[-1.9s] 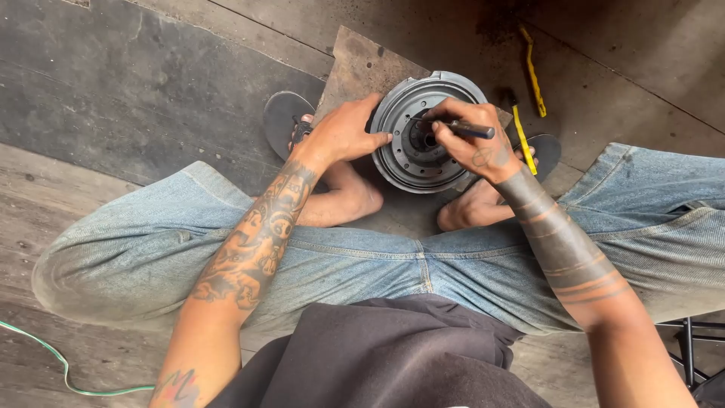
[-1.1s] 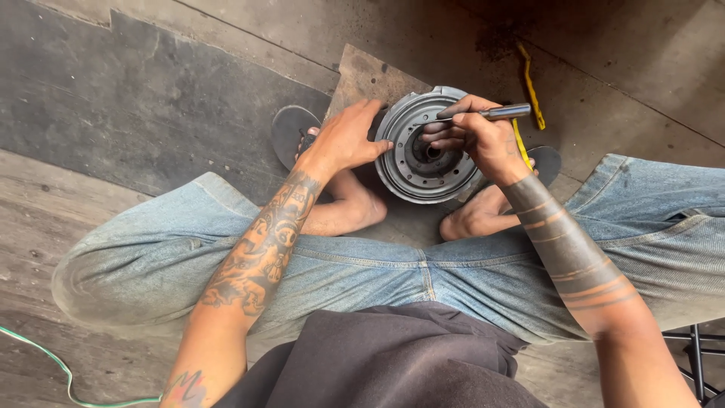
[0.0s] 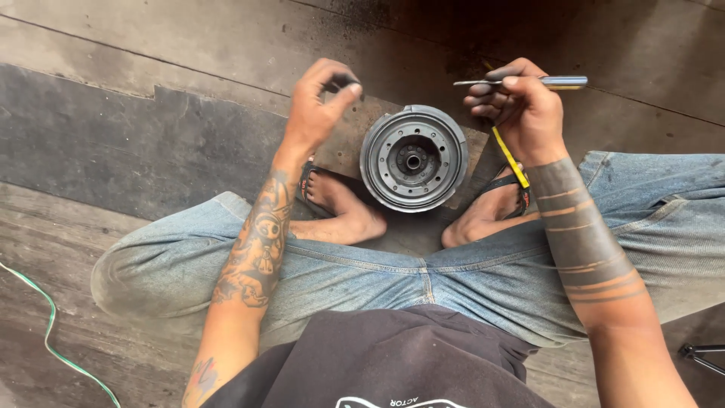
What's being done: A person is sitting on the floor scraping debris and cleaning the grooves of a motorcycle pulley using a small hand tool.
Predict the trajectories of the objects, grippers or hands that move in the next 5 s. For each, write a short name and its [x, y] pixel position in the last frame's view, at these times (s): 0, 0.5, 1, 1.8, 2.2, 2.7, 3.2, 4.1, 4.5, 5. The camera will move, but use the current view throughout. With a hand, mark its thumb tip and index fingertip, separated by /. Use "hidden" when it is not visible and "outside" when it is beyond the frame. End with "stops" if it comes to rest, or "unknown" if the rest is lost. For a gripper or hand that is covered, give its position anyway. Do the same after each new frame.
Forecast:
small dark-handled screwdriver: [523, 82] [525, 89] [507, 92] [497, 122] [492, 113] [459, 122] [451, 130] [425, 144] [419, 136] [401, 150]
left hand: [356, 91]/[356, 87] [310, 93]/[296, 94] [306, 90]/[303, 102] [334, 104]/[316, 118] [331, 108]/[316, 121] [347, 110]/[341, 106] [361, 131]/[359, 98] [360, 133]/[360, 101] [360, 133]/[358, 103] [364, 138]/[360, 104]
right hand: [512, 85]/[501, 77] [506, 92]/[497, 86] [491, 107]/[484, 111] [487, 137]/[487, 159] [493, 128]/[496, 126] [452, 130]/[440, 122] [444, 137]/[438, 129] [420, 148]/[415, 133] [409, 144]/[399, 137] [398, 156]/[388, 144]

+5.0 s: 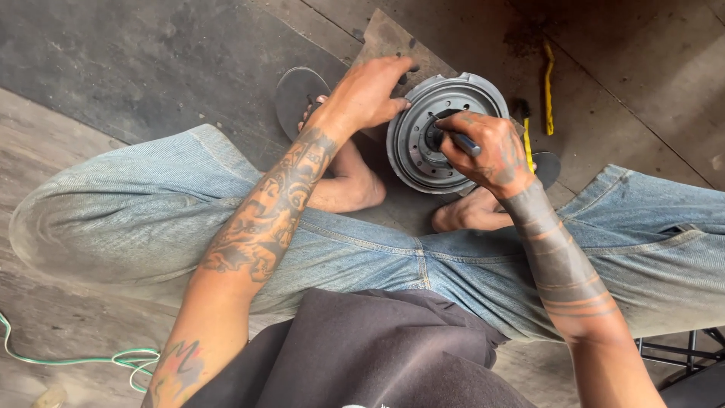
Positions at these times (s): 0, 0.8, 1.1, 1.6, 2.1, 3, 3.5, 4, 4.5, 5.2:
round silver metal pulley: [447, 134] [450, 135] [450, 135] [445, 136] [437, 143] [431, 139] [414, 134] [394, 122] [405, 115] [439, 110]
small dark-handled screwdriver: [455, 136] [445, 154] [445, 159] [507, 130] [513, 119] [595, 86] [593, 76] [574, 92] [543, 147] [552, 148]
yellow-handled brush: [527, 138] [527, 138] [527, 138] [527, 138] [527, 138] [527, 138] [527, 138] [527, 138] [527, 138] [550, 93]
left hand: [401, 105]/[409, 63] [401, 108]/[410, 70] [400, 108]/[410, 68] [401, 110]/[410, 68] [406, 115]/[402, 82] [409, 111]/[411, 75] [424, 99]/[418, 55] [404, 99]/[404, 58] [387, 91]/[374, 47] [381, 86]/[373, 68]
right hand: [449, 141]/[442, 125] [442, 152]/[434, 133] [440, 157]/[433, 134] [484, 129]/[480, 109] [505, 113]/[501, 106] [586, 85]/[575, 78] [596, 78]/[577, 75] [570, 93]/[565, 86] [550, 160]/[560, 164] [555, 134]/[564, 99]

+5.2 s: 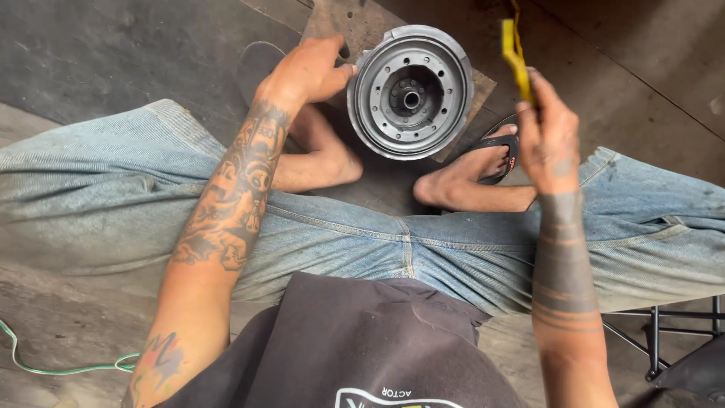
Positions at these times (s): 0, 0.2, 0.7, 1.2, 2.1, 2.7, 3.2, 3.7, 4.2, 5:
yellow-handled brush: [518, 66] [438, 63] [425, 63] [421, 77] [416, 79] [452, 61] [463, 57] [472, 75] [452, 69] [424, 60]
left hand: [347, 71]/[338, 53] [340, 72]/[347, 61] [343, 70]/[349, 46] [339, 71]/[348, 55] [345, 83]/[342, 80] [346, 87]/[348, 51] [335, 91]/[349, 53] [339, 88]/[353, 54] [335, 82]/[343, 62] [344, 80]/[341, 51]
right hand: [526, 108]/[532, 71] [457, 108]/[451, 72] [455, 95]/[439, 65] [450, 109]/[434, 86] [432, 113]/[423, 89] [482, 89]/[465, 63] [504, 76]/[476, 44] [496, 86]/[491, 90] [382, 55]/[387, 50] [428, 80]/[426, 94]

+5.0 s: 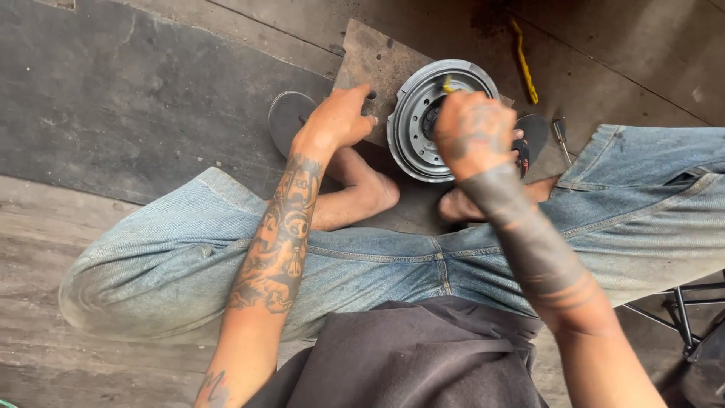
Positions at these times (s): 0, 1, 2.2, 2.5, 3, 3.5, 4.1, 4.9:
yellow-handled brush: [449, 90] [482, 83] [466, 79] [423, 253] [474, 83] [395, 215] [492, 99] [572, 148]
left hand: [374, 120]/[366, 90] [372, 123]/[369, 93] [369, 126]/[378, 108] [374, 127]/[379, 116] [377, 126]/[378, 114] [379, 121]/[382, 108] stops
right hand: [456, 110]/[454, 121] [522, 100]/[495, 79] [511, 92]/[481, 70] [457, 179]/[448, 166] [514, 103]/[494, 93] [423, 223]/[415, 222] [498, 108]/[506, 108] [584, 169]/[584, 177]

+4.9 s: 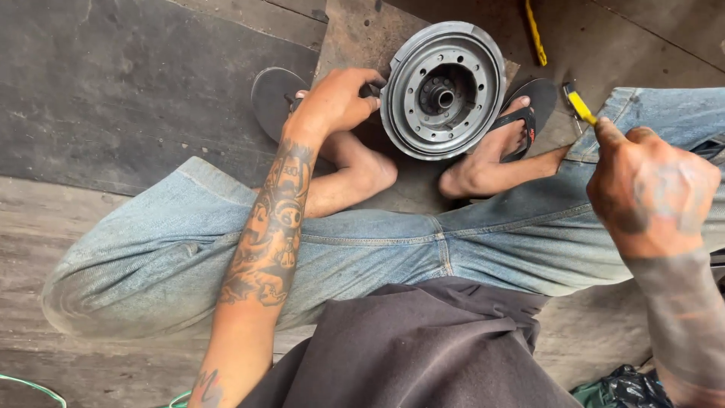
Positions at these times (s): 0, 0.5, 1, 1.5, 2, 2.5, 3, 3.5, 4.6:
round silver metal pulley: [442, 91] [440, 94] [442, 89] [439, 94] [436, 98] [438, 95] [422, 101] [433, 89] [405, 57]
yellow-handled brush: [586, 113] [633, 98] [521, 111] [452, 63] [438, 195] [515, 75] [494, 97] [474, 116] [393, 85]
left hand: [370, 103]/[381, 82] [369, 106]/[377, 84] [369, 106]/[373, 83] [369, 110]/[372, 83] [371, 110]/[374, 91] [370, 108]/[373, 89] [358, 111]/[360, 83] [369, 104]/[368, 82] [332, 68]/[345, 58]
right hand: [599, 136]/[599, 144] [650, 140]/[629, 110] [567, 134]/[555, 124] [503, 76]/[472, 57] [453, 199]/[444, 201] [535, 85]/[536, 94] [433, 48]/[436, 43] [465, 144]/[465, 149] [413, 108]/[408, 97]

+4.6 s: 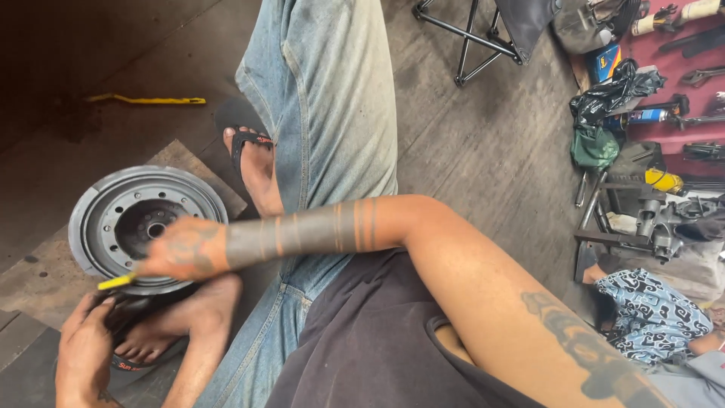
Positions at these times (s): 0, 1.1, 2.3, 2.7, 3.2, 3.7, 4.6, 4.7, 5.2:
round silver metal pulley: [148, 230] [133, 237] [165, 240] [166, 237] [165, 239] [171, 234] [171, 241] stops
yellow-handled brush: [125, 279] [152, 252] [140, 236] [196, 239] [175, 218] [166, 201] [193, 213] [183, 213] [191, 219]
left hand: [106, 304]/[113, 283] [77, 308]/[99, 289] [143, 298]/[136, 288] [148, 295]/[142, 286] [145, 295]/[140, 288] [150, 292]/[143, 285] [150, 296]/[145, 293] stops
right hand: [163, 266]/[151, 265] [156, 209]/[158, 211] [149, 212]/[154, 209] [224, 248]/[215, 229] [191, 211]/[196, 203] [186, 191]/[182, 188] [193, 188]/[212, 176] [199, 198]/[211, 191] [199, 198]/[212, 192]

